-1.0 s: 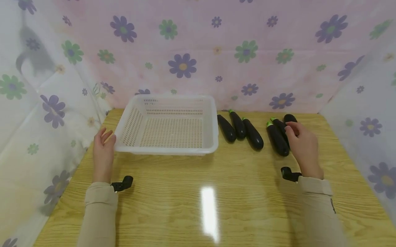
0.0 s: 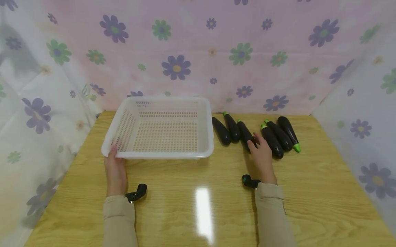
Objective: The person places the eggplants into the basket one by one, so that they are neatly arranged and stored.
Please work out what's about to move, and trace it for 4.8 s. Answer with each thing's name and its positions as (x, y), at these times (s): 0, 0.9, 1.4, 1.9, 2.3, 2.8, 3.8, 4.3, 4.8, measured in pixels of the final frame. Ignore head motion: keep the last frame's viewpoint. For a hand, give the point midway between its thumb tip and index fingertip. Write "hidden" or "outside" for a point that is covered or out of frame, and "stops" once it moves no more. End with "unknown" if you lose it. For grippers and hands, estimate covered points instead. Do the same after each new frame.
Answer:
dark purple eggplant: (246, 136) (250, 137) (259, 127) (252, 126) (239, 121) (232, 117) (203, 118) (195, 126) (192, 135)
right hand: (257, 136) (255, 142) (263, 133) (259, 132) (246, 131) (239, 123) (209, 120) (195, 121) (189, 135)

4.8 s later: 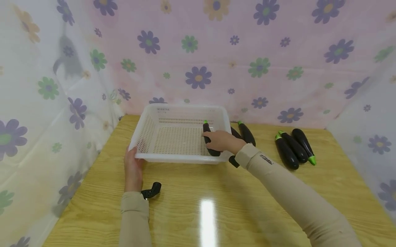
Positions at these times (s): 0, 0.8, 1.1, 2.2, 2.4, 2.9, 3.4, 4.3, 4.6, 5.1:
right hand: (207, 140) (210, 147) (213, 150) (217, 136) (224, 132) (234, 129) (249, 128) (253, 135) (259, 136) (250, 139)

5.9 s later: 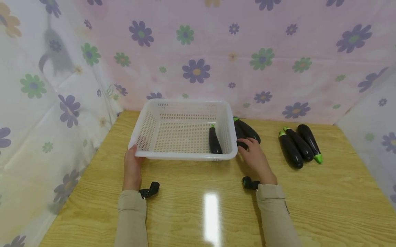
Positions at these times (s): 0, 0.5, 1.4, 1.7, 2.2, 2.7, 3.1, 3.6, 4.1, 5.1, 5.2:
dark purple eggplant: (240, 137) (243, 142) (252, 138) (255, 141) (260, 136) (261, 127) (260, 125) (251, 122) (232, 127) (205, 139) (204, 140)
right hand: (243, 144) (251, 148) (265, 135) (269, 133) (276, 130) (280, 126) (277, 125) (266, 122) (241, 127) (204, 140) (203, 142)

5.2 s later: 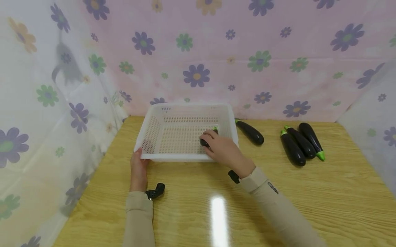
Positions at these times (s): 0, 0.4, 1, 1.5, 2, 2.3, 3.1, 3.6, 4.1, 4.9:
right hand: (205, 143) (202, 148) (200, 151) (202, 150) (206, 146) (212, 141) (231, 135) (243, 137) (248, 137) (258, 137)

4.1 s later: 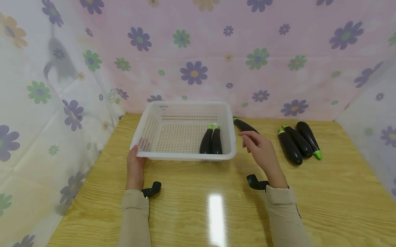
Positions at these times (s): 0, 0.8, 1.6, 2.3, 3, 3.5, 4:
right hand: (245, 136) (256, 136) (265, 138) (281, 138) (295, 140) (296, 144) (295, 144)

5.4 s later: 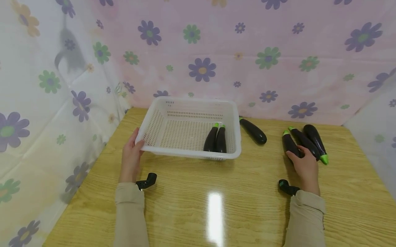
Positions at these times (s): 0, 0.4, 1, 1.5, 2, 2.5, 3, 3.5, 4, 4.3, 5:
dark purple eggplant: (292, 148) (291, 147) (290, 147) (289, 146) (290, 146) (291, 140) (286, 133) (273, 131) (251, 129) (241, 126) (218, 120)

